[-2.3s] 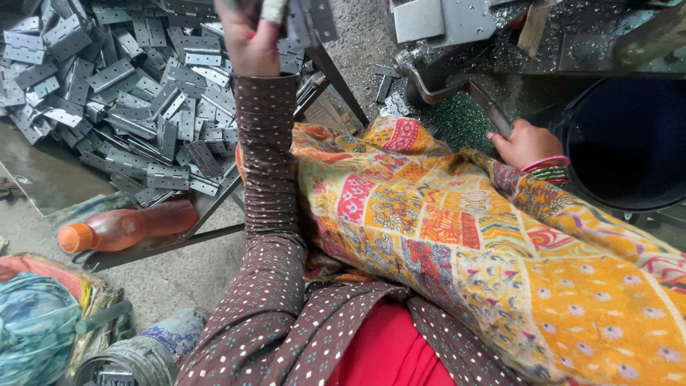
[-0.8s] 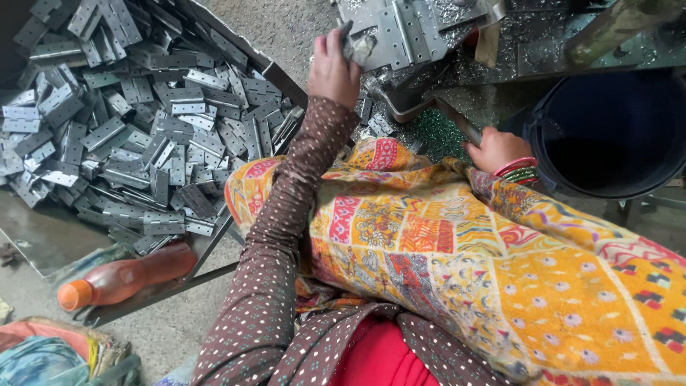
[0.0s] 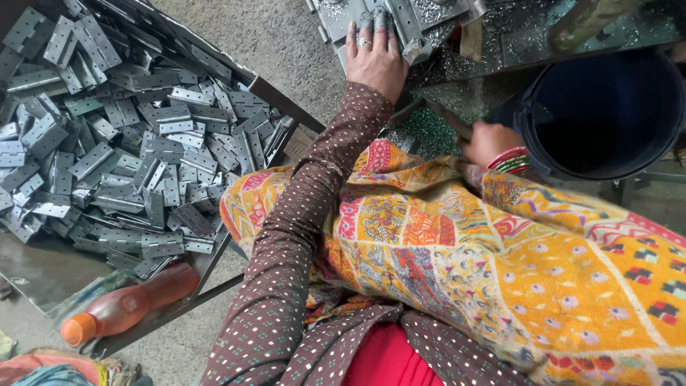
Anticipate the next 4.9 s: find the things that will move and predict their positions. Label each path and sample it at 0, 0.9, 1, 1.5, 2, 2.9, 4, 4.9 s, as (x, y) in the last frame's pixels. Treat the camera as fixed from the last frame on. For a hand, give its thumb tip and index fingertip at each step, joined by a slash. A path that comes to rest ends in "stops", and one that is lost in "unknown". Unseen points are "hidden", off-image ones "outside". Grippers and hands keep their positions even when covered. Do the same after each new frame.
steel hinge with holes: (392, 21) (389, 17) (390, 18) (384, 9) (375, 9) (397, 39) (392, 24) (393, 24)
left hand: (401, 56)/(387, 27) (394, 48)/(382, 23) (406, 48)/(385, 20) (389, 36)/(375, 15) (382, 31)/(376, 3) (394, 75)/(394, 49) (403, 67)/(392, 44) (401, 50)/(390, 26)

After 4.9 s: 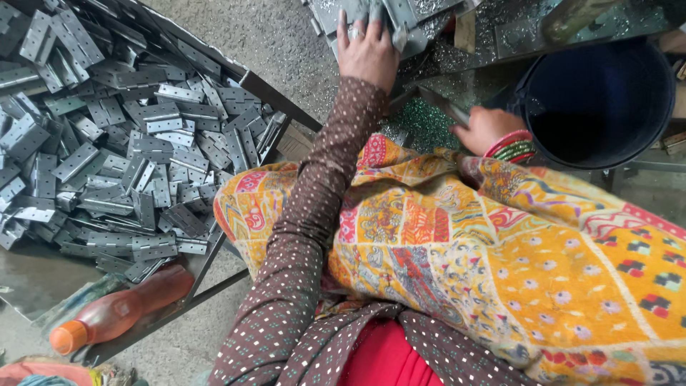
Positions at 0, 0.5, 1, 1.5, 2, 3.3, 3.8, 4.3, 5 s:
steel hinge with holes: (386, 13) (381, 3) outside (371, 0) hidden hidden hidden hidden hidden
steel hinge with holes: hidden hidden hidden hidden hidden hidden hidden (288, 70) (385, 33)
left hand: (395, 40)/(383, 15) (389, 39)/(379, 8) (385, 23)/outside (383, 27)/(373, 11) (377, 22)/(370, 3) unknown
right hand: (455, 129)/(476, 126) (448, 132)/(463, 128) (446, 131)/(463, 129) (456, 134)/(476, 130) (452, 133)/(468, 132) (449, 126)/(476, 126) stops

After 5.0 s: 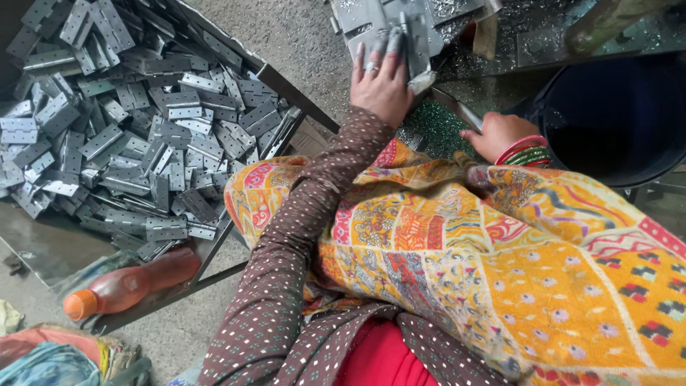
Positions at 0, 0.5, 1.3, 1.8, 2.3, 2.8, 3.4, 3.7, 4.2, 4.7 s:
steel hinge with holes: (401, 39) (404, 17) (403, 2) (400, 9) (395, 1) (402, 14) (410, 31) (413, 28) (373, 11) (405, 11)
left hand: (408, 82)/(399, 46) (414, 45)/(399, 12) (407, 21)/outside (407, 30)/(394, 10) (407, 23)/outside unknown
right hand: (462, 136)/(490, 136) (468, 136)/(490, 132) (467, 137)/(486, 137) (465, 139)/(484, 137) (461, 141)/(476, 140) (462, 134)/(478, 134) (463, 134)/(486, 133) (463, 133)/(485, 132) (463, 134)/(484, 132) (466, 136)/(490, 135)

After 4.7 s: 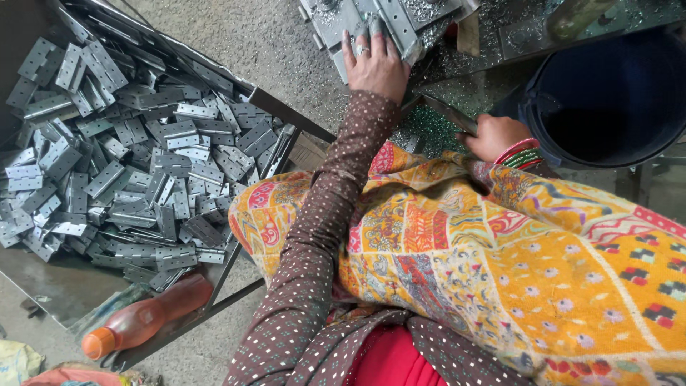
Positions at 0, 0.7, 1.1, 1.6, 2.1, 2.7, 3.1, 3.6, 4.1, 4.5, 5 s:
bent metal lever handle: (439, 106) (437, 107) (437, 117) (437, 116) (438, 105) (441, 112) (448, 124) (444, 100) (439, 104) (440, 105) (426, 112)
steel hinge with holes: (386, 24) (386, 23) (386, 21) (384, 14) (382, 16) (383, 8) (426, 82) hidden hidden hidden hidden
left hand: (401, 58)/(384, 32) (395, 49)/(381, 28) (399, 51)/(381, 29) (387, 35)/(377, 10) (395, 42)/(381, 24) (388, 43)/(380, 16) (402, 98)/(411, 75) (386, 141)/(387, 115) (254, 125)/(250, 118) (242, 128)/(241, 122) (251, 115)/(248, 105)
right hand: (458, 138)/(482, 134) (460, 140)/(479, 139) (452, 144)/(470, 140) (455, 141)/(470, 139) (461, 138)/(481, 134) (458, 142)/(472, 138) (454, 137)/(470, 132) (457, 130)/(484, 126) (455, 135)/(486, 133) (454, 136)/(484, 133) (446, 142)/(472, 138)

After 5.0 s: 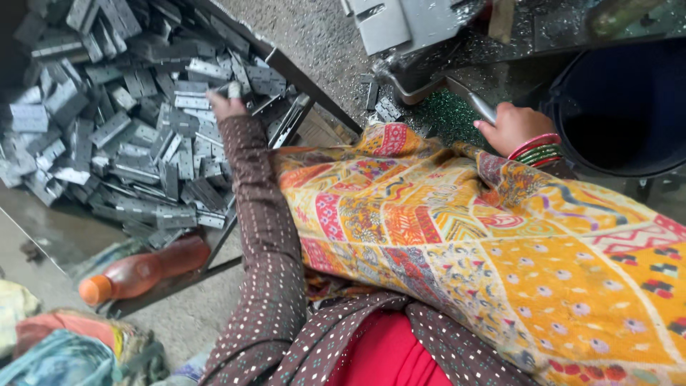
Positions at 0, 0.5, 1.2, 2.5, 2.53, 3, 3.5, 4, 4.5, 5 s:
bent metal lever handle: (461, 89) (471, 79) (468, 80) (472, 79) (471, 79) (463, 94) (469, 97) (470, 85) (467, 95) (466, 98)
steel hinge with holes: hidden hidden (239, 69) outside outside outside outside outside outside outside
left hand: (273, 67)/(270, 55) (269, 93)/(262, 79) (231, 67)/(219, 64) (436, 19)/outside (436, 19)/outside (434, 14)/outside (438, 3)/outside (430, 3)/outside outside outside
right hand: (476, 124)/(503, 124) (483, 113)/(514, 116) (488, 115)/(512, 115) (488, 116)/(513, 111) (488, 117)/(512, 113) (478, 123)/(493, 121) (480, 128)/(496, 128) (491, 123)/(514, 123) (482, 125)/(498, 128) (482, 127)/(497, 131)

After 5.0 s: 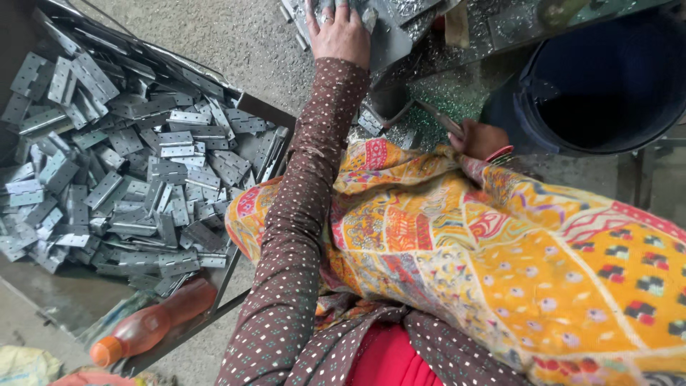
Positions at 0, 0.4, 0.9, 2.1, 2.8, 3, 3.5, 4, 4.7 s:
bent metal lever handle: (429, 109) (427, 100) (429, 101) (434, 99) (435, 99) (434, 100) (437, 104) (434, 95) (439, 100)
steel hinge with holes: (357, 10) (355, 13) (384, 47) (388, 30) (380, 27) (379, 21) (379, 16) (376, 18) (372, 12)
left hand: (358, 19)/(350, 1) (369, 37)/(360, 11) (387, 51)/(383, 48) (408, 61)/(382, 52) (398, 55)/(378, 43) (390, 39)/(375, 29) (398, 46)/(371, 21) (386, 39)/(372, 22) (382, 34)/(371, 21)
right hand: (450, 134)/(466, 134) (453, 132)/(473, 129) (453, 130)/(474, 125) (454, 130)/(479, 127) (454, 131)/(481, 128) (454, 130)/(481, 127) (454, 133)/(474, 128) (465, 126)/(486, 121) (459, 129)/(483, 122)

